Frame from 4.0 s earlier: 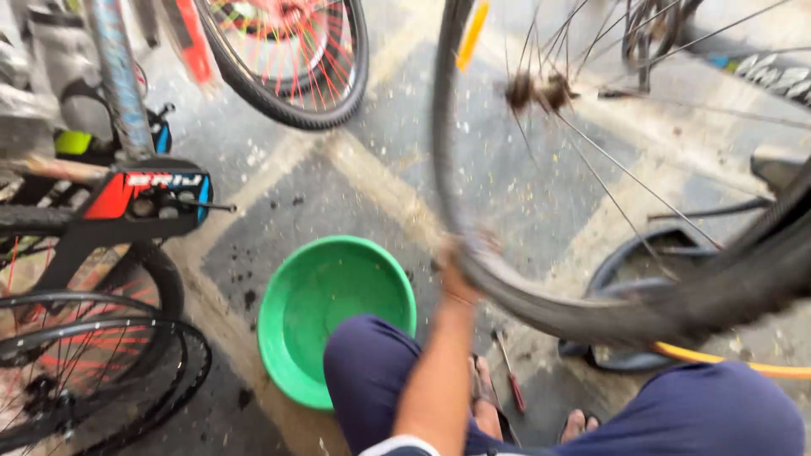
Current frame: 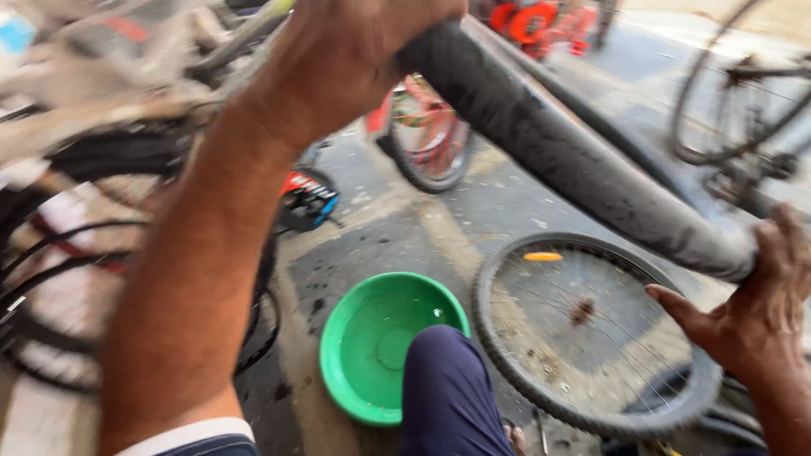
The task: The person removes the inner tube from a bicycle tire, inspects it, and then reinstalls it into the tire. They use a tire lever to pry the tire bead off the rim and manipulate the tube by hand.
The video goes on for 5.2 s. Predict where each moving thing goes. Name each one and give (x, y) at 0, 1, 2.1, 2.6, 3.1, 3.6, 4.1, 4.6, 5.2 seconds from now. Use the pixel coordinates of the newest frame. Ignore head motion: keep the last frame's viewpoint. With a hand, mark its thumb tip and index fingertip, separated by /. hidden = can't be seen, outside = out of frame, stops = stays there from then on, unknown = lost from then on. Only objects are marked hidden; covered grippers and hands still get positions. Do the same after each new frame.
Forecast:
black inner tube with yellow lettering: (570, 158) (583, 269) (575, 291) (570, 294) (571, 291) (566, 292) (563, 295) (580, 320) (565, 337)
left hand: (433, 59)/(461, 17) (578, 337)/(575, 332) (578, 344)/(567, 336) (575, 344)/(564, 336) (574, 344)/(562, 336) (572, 344)/(559, 338) (565, 340)/(555, 337) (520, 339)/(518, 339) (513, 378)/(510, 388)
right hand: (668, 295)/(748, 237) (610, 344)/(599, 358) (586, 366)/(580, 371) (580, 364)/(573, 365) (579, 364)/(572, 363) (578, 367)/(575, 365) (593, 369)/(586, 382) outside outside

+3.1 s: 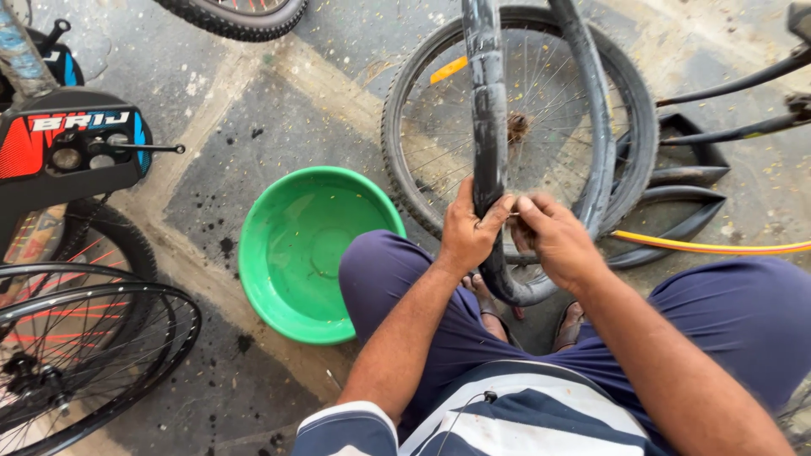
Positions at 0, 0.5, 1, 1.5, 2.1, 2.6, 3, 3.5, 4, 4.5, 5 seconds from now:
bicycle wheel with tire and orange reflector: (518, 130) (518, 130) (518, 130) (518, 130) (518, 130) (518, 130) (519, 130) (513, 133) (516, 135) (517, 146) (521, 147)
black inner tube with yellow lettering: (490, 127) (485, 131) (483, 131) (510, 150) (500, 159) (510, 163) (527, 154) (532, 187) (549, 183) (561, 191) (548, 186)
left hand: (508, 198)/(494, 190) (505, 198)/(491, 192) (497, 195)/(486, 193) (451, 204)/(449, 200) (460, 228)/(459, 237) (462, 236)/(450, 238) (463, 223)/(429, 225) (424, 241)/(409, 252) (438, 237)/(422, 236) (443, 238)/(425, 233) (492, 244)/(492, 238)
right hand: (519, 211)/(512, 210) (519, 214)/(514, 211) (535, 201)/(530, 215) (729, 272)/(725, 287) (635, 261)/(628, 276) (616, 237)/(624, 233) (640, 197)/(644, 191) (593, 221)/(575, 216) (620, 205)/(602, 196) (623, 212)/(619, 213) (639, 205)/(637, 204)

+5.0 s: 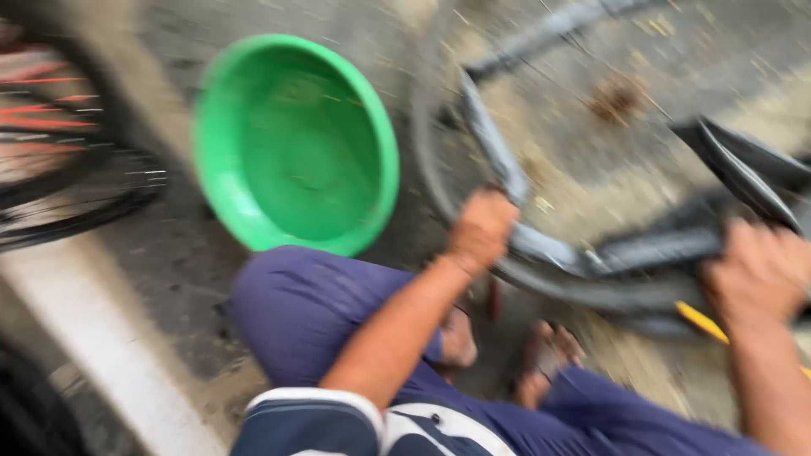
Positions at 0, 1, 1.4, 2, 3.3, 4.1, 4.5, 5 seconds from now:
bicycle wheel with tire and orange reflector: (617, 108) (619, 111) (617, 106) (627, 106) (621, 111) (633, 121) (622, 126) (628, 138)
black inner tube with yellow lettering: (621, 177) (637, 139) (617, 138) (623, 152) (627, 168) (643, 186) (638, 187) (645, 197)
left hand: (505, 222)/(509, 215) (529, 243)/(525, 217) (502, 209)/(492, 199) (444, 134)/(426, 118) (500, 269)/(507, 255) (520, 289)/(538, 275) (550, 276)/(557, 268) (552, 298)/(555, 299)
right hand: (725, 254)/(724, 251) (775, 239)/(786, 205) (720, 250)/(721, 231) (673, 289)/(665, 262) (591, 283)/(567, 256) (573, 327)/(580, 287) (573, 315)/(575, 293) (580, 325)/(588, 313)

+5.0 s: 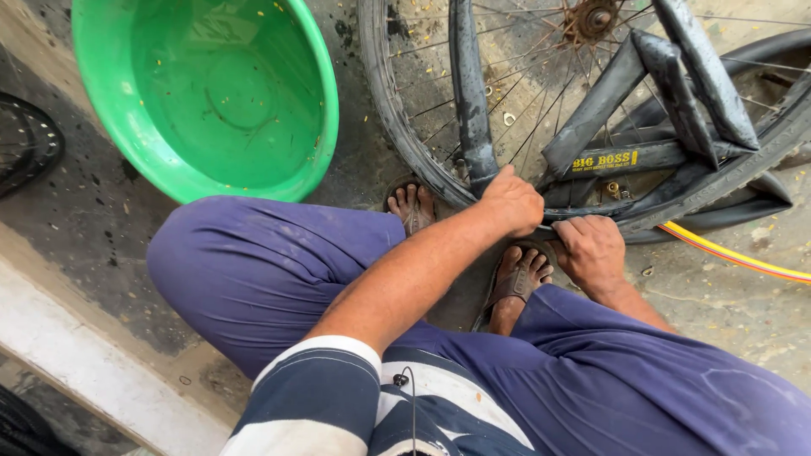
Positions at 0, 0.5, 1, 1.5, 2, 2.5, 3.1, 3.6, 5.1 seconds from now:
bicycle wheel with tire and orange reflector: (593, 32) (596, 38) (601, 41) (601, 49) outside outside outside outside outside
black inner tube with yellow lettering: (608, 101) (617, 110) (618, 110) (620, 118) (552, 77) (522, 52) (575, 73) (579, 79) (584, 74)
left hand: (520, 220)/(522, 221) (536, 221)/(533, 226) (544, 222)/(538, 229) (569, 236)/(537, 236) (497, 220)/(476, 197) (451, 175)/(441, 177) (501, 214)/(485, 189) (508, 206)/(493, 191) (510, 208)/(490, 193)
right hand: (548, 242)/(555, 229) (561, 241)/(562, 232) (572, 243)/(569, 234) (582, 239)/(589, 223) (652, 273)/(680, 266) (555, 289)/(561, 283) (602, 198)/(608, 188) (536, 180)/(530, 169) (533, 184)/(528, 176)

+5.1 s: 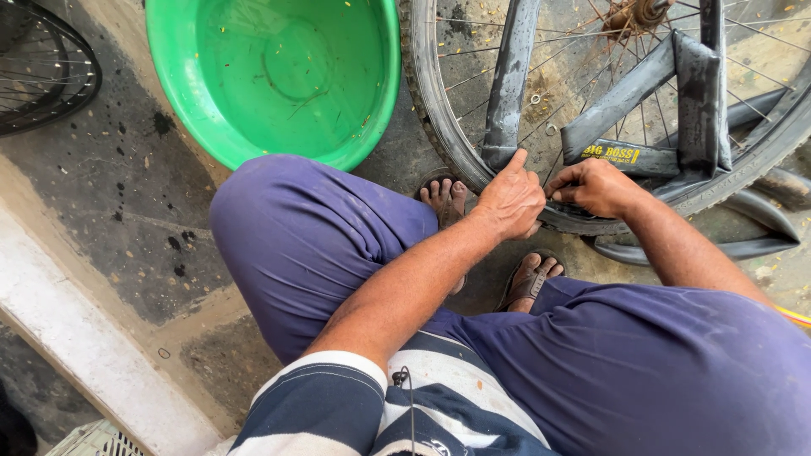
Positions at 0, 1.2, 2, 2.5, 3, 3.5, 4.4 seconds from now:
bicycle wheel with tire and orange reflector: (634, 32) (637, 25) (639, 12) (631, 15) (629, 14) (631, 15) (611, 28)
black inner tube with yellow lettering: (621, 101) (623, 95) (645, 71) (638, 56) (632, 95) (645, 114) outside
left hand: (532, 217)/(514, 201) (522, 222)/(510, 192) (515, 219)/(545, 201) (495, 190)/(500, 181) (500, 191)/(507, 190) (473, 164)/(469, 167) (487, 193)/(506, 186)
right hand: (556, 198)/(551, 191) (606, 154)/(613, 148) (747, 112)/outside (749, 175)/(750, 138) (550, 232)/(549, 183) (552, 219)/(553, 173) (541, 234)/(536, 199)

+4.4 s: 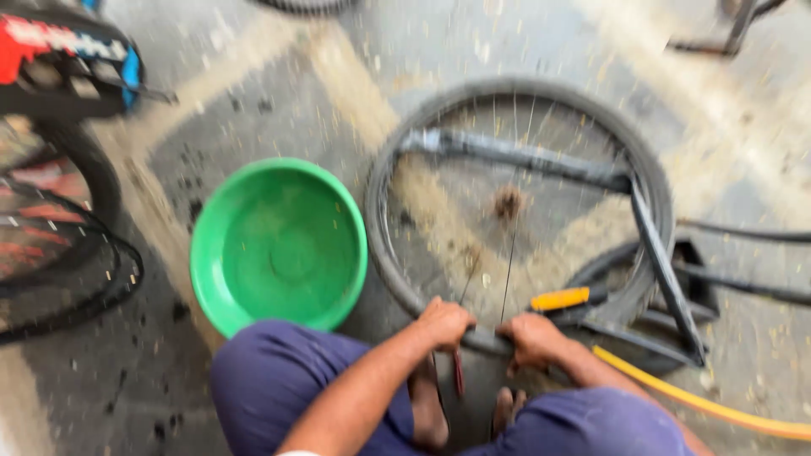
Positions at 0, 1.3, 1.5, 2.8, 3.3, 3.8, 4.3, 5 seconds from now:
bicycle wheel with tire and orange reflector: (513, 212) (517, 200) (515, 200) (528, 170) (526, 175) (525, 177) stops
black inner tube with yellow lettering: (583, 174) (591, 205) (588, 203) (495, 209) (471, 258) (423, 231) (414, 227) (426, 223)
left hand: (456, 340)/(471, 332) (479, 331)/(485, 329) (461, 338)/(474, 324) (471, 304)/(468, 263) (489, 316)/(494, 308) (502, 327)/(523, 316) (482, 321)/(476, 288) (490, 317)/(497, 310)
right hand: (511, 373)/(499, 340) (526, 367)/(508, 342) (516, 365)/(512, 337) (575, 317)/(577, 297) (620, 305)/(614, 281) (559, 332)/(552, 314) (600, 308)/(603, 310) (540, 340)/(541, 317)

